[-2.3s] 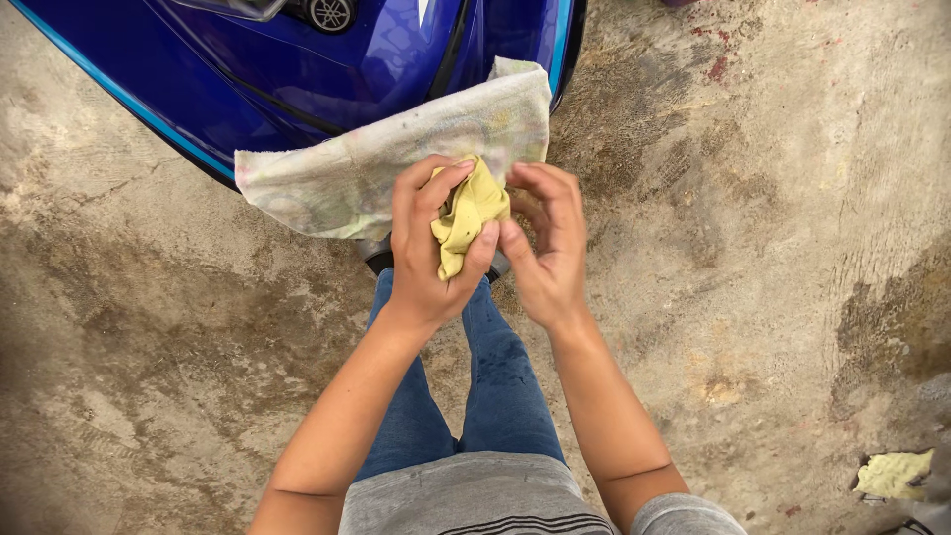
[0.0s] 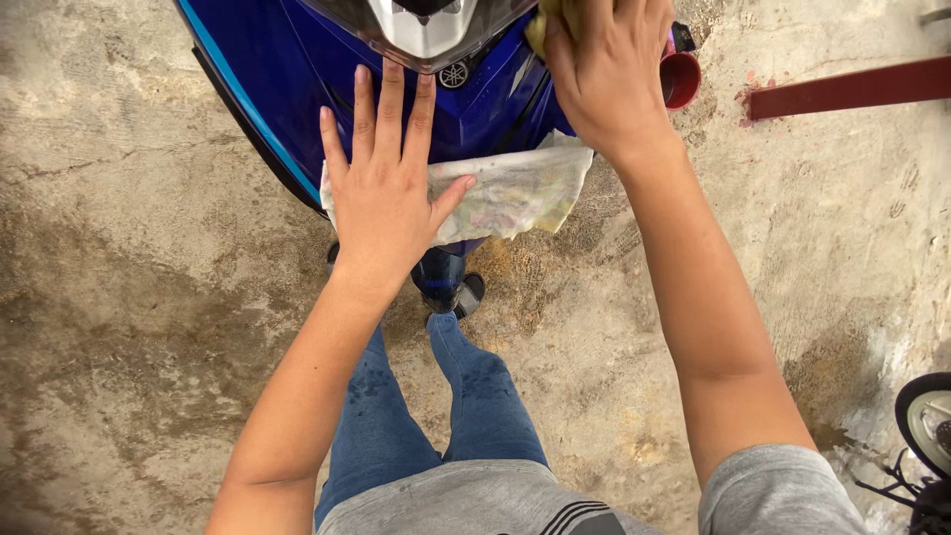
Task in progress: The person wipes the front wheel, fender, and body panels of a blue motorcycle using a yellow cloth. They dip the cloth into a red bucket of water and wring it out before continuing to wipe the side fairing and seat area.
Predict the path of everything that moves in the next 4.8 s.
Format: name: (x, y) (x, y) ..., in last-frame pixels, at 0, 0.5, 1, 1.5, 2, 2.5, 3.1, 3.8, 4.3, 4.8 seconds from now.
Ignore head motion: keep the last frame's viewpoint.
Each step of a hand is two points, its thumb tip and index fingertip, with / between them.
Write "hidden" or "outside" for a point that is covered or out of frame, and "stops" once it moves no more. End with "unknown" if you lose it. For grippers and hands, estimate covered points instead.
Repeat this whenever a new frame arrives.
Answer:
yellow cloth: (550, 24) (569, 51) (561, 90) (567, 287) (353, 283) (73, 263) (233, 27) (264, 119) (268, 106) (288, 130)
left hand: (476, 181)/(427, 73) (477, 185)/(430, 74) (474, 176)/(428, 77) (457, 400)/(423, 338) (336, 284)/(297, 231) outside/(62, 230) (141, 36)/outside (102, 99)/(97, 9) (123, 107)/(176, 31) (143, 88)/(198, 23)
right hand: (561, 63)/outside (565, 69)/(586, 5) (585, 103)/(574, 68) (608, 266)/(600, 244) (359, 263)/(365, 242) (170, 294)/(138, 221) (181, 77)/outside (232, 118)/(257, 80) (232, 99)/(294, 101) (269, 120)/(322, 126)

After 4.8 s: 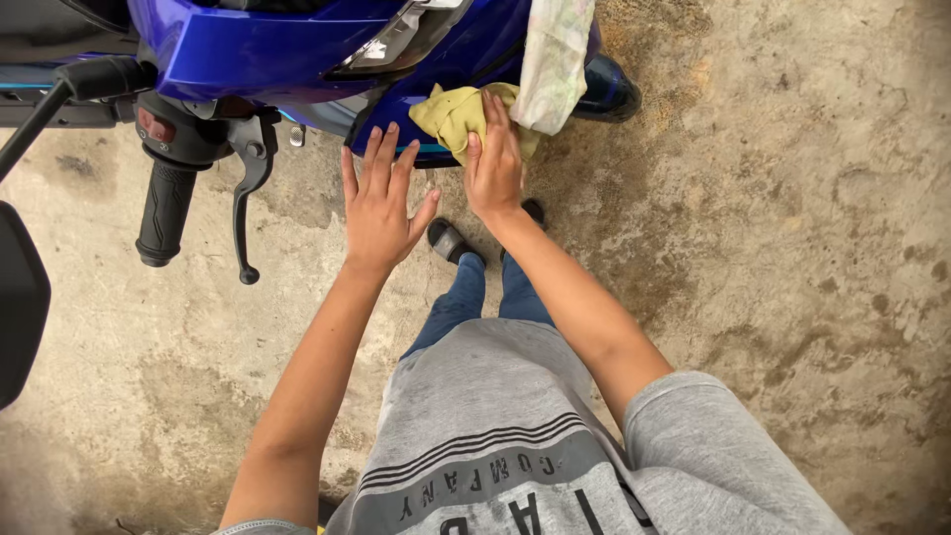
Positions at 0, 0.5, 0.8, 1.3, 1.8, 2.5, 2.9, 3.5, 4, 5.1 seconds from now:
yellow cloth: (467, 119) (472, 121) (428, 117) (413, 107) (374, 121) (394, 115) (379, 135) (424, 107) (417, 102) (493, 27)
left hand: (430, 186)/(403, 139) (423, 180)/(388, 131) (420, 180)/(376, 131) (403, 187)/(354, 131) (390, 203)/(337, 150) (356, 209)/(307, 157) (389, 172)/(352, 132) (396, 66)/(375, 63) (392, 83)/(381, 78) (423, 122)/(414, 80)
right hand: (459, 127)/(469, 96) (458, 141)/(475, 118) (421, 151)/(431, 128) (403, 133)/(416, 101) (381, 145)/(392, 118) (378, 90)/(378, 70) (393, 166)/(384, 139) (460, 138)/(455, 125) (428, 116)/(428, 95) (480, 41)/outside

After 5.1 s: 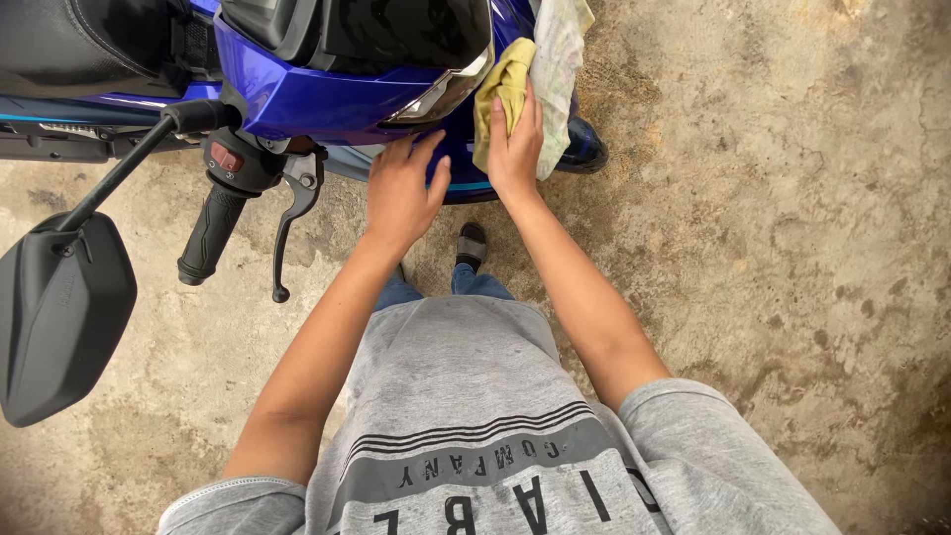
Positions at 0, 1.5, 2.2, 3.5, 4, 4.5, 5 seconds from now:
yellow cloth: (502, 95) (491, 70) (429, 145) outside outside outside outside
left hand: (445, 167)/(438, 133) (443, 184)/(411, 125) (452, 182)/(413, 115) (563, 50)/(472, 63) outside/(482, 35) outside outside
right hand: (491, 105)/(519, 72) (467, 105)/(487, 65) (432, 154)/(430, 124) (539, 32)/outside outside outside outside

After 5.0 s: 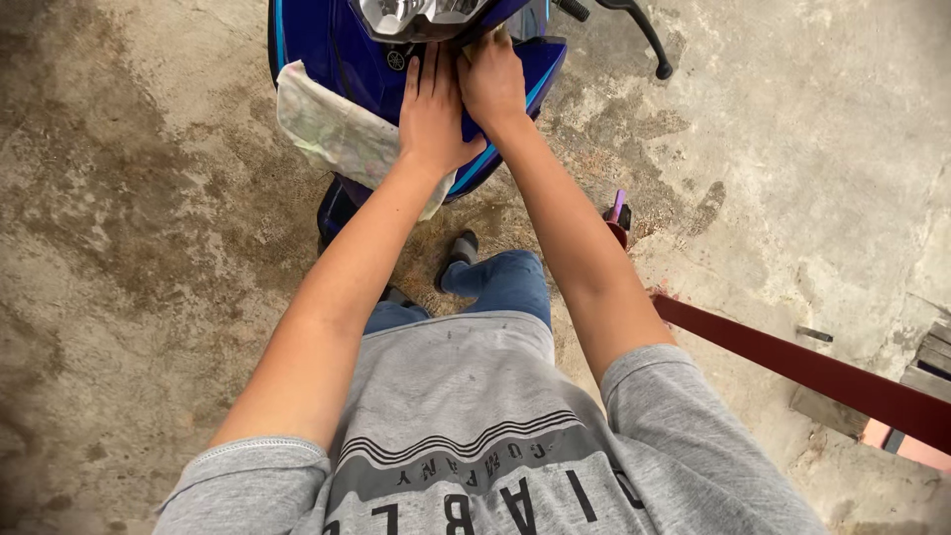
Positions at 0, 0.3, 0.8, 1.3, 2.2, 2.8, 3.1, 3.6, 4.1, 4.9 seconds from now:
yellow cloth: (549, 36) (576, 37) (549, 26) (563, 21) (562, 17) (617, 16) outside outside outside (884, 118)
left hand: (484, 126)/(454, 38) (521, 122)/(477, 32) (550, 101)/(514, 27) (545, 94)/(511, 27) (538, 94)/(525, 27) (565, 38)/(551, 42) (572, 33)/(563, 29) (616, 20)/(581, 13) outside/(707, 5) (907, 135)/(887, 143)
right hand: (471, 52)/(485, 12) (556, 73)/(569, 51) (570, 36)/(559, 5) (579, 41)/(562, 14) (577, 42)/(571, 6) (624, 23)/(609, 5) outside (636, 11)/(610, 13) outside (876, 107)/(847, 108)

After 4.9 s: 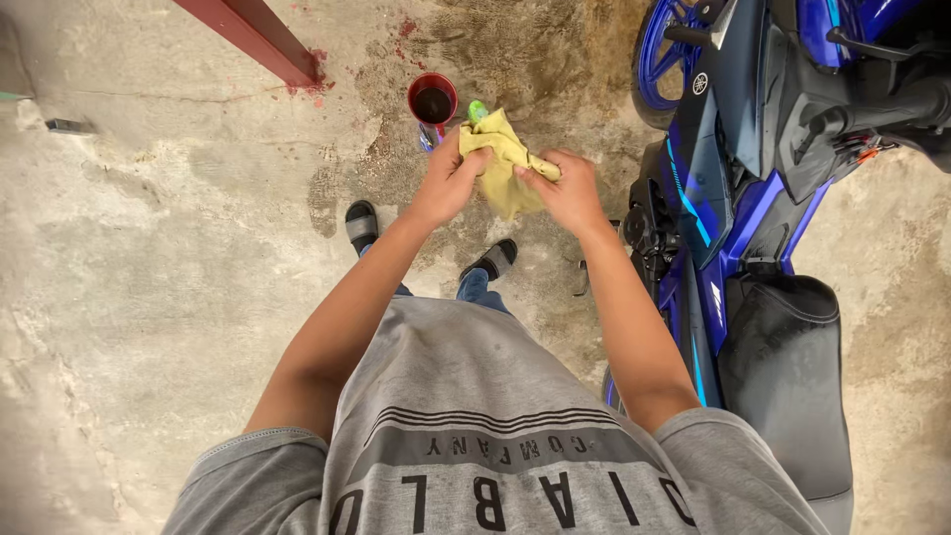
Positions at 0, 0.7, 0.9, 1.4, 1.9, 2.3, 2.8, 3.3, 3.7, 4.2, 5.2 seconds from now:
yellow cloth: (502, 160) (449, 75) (477, 65) (496, 80) (495, 67) (495, 6) outside (513, 2) (529, 17) (522, 27) (548, 54)
left hand: (485, 144)/(491, 133) (422, 16)/outside (447, 39)/(452, 27) (497, 58)/(497, 43) (467, 81)/(444, 57) outside outside outside outside (527, 34)/(533, 10) (501, 10)/(511, 35)
right hand: (517, 166)/(533, 159) (492, 104)/(508, 113) (534, 84)/(562, 91) (495, 92)/outside (521, 41)/(527, 32) (579, 27)/(590, 24) (534, 52)/(563, 6) (598, 35)/(601, 23) (580, 39)/(568, 44) (563, 26)/(539, 22) (598, 19)/outside

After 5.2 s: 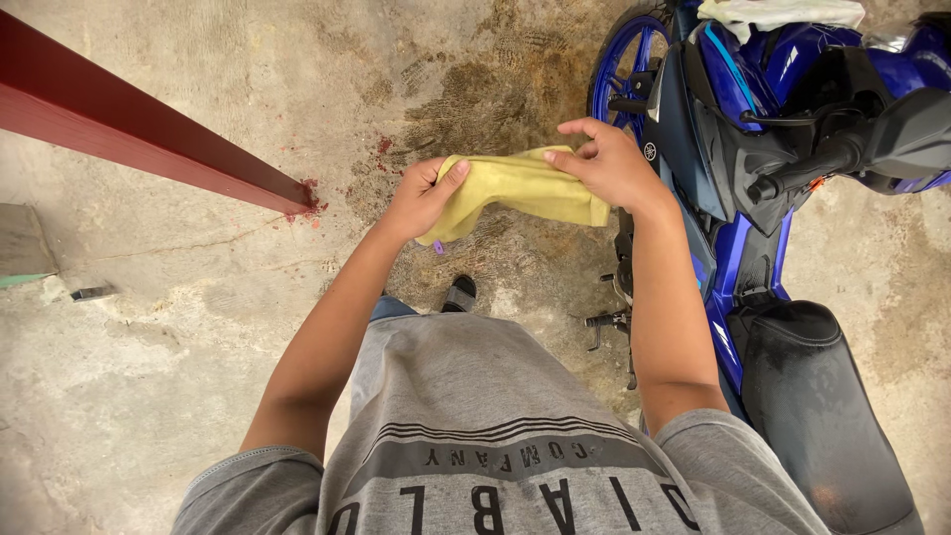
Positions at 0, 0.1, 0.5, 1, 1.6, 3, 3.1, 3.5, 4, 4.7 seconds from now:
yellow cloth: (513, 187) (513, 182) (445, 136) (453, 172) (447, 175) (421, 199) (419, 204) hidden hidden hidden
left hand: (467, 166)/(479, 177) (460, 159)/(476, 170) (448, 138)/(450, 152) (417, 132)/(430, 131) (446, 171)/(431, 151) (419, 205)/(431, 194) (417, 209)/(429, 196) (430, 198)/(428, 194) (434, 198)/(434, 187) (438, 190)/(436, 192)
right hand: (547, 158)/(560, 130) (544, 158)/(557, 136) (490, 187)/(487, 194) (474, 172)/(480, 152) (454, 219)/(486, 169) (423, 202)/(432, 192) (418, 208)/(428, 197) (404, 204)/(414, 197) (416, 199)/(427, 190) (418, 202)/(429, 196)

